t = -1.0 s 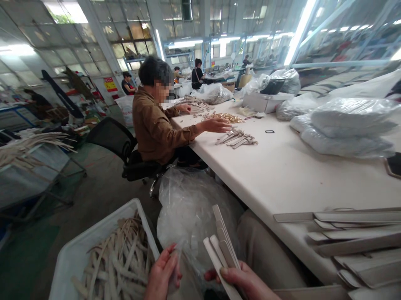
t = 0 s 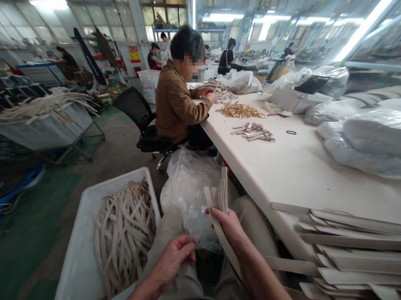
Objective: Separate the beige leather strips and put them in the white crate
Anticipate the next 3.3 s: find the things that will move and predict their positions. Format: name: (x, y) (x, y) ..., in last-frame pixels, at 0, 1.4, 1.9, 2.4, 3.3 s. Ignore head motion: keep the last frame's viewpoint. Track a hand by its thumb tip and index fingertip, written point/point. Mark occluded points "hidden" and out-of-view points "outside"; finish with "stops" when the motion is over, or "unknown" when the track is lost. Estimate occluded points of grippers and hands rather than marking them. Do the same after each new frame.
bunch of beige leather strips: (222, 207) (221, 205) (210, 216) (196, 229) (188, 230)
clear plastic sleeve: (202, 227) (200, 230) (59, 210) (152, 205) (159, 217)
beige leather strip: (224, 242) (216, 220) (204, 224) (190, 229) (181, 233)

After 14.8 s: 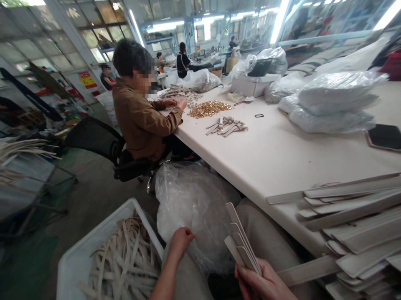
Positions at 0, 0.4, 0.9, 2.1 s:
bunch of beige leather strips: hidden (243, 250) (212, 265) (219, 253)
clear plastic sleeve: hidden (181, 240) (193, 276) (149, 267)
beige leather strip: hidden (234, 252) hidden (204, 263)
left hand: (194, 234)/(191, 237) (181, 240)/(180, 244) (194, 299)/(188, 292) (90, 267)/(86, 277)

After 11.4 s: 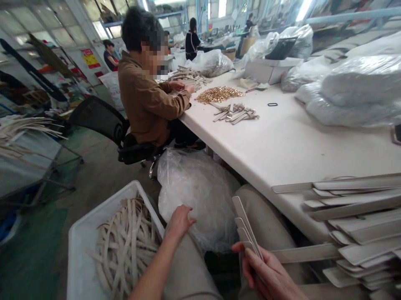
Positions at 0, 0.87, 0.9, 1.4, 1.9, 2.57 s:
bunch of beige leather strips: (249, 238) (196, 238) (195, 235) (207, 200) (211, 194) (213, 231)
clear plastic sleeve: hidden (191, 283) (190, 287) (197, 247) (204, 253) (128, 212)
left hand: (194, 221)/(193, 212) (191, 260)/(182, 229) (192, 260)/(182, 229) (200, 279)/(200, 273) outside (95, 230)/(89, 247)
right hand: (244, 244)/(231, 250) (186, 258)/(191, 261) (184, 257)/(189, 260) (198, 211)/(204, 216) (203, 206)/(208, 210) (206, 221)/(202, 234)

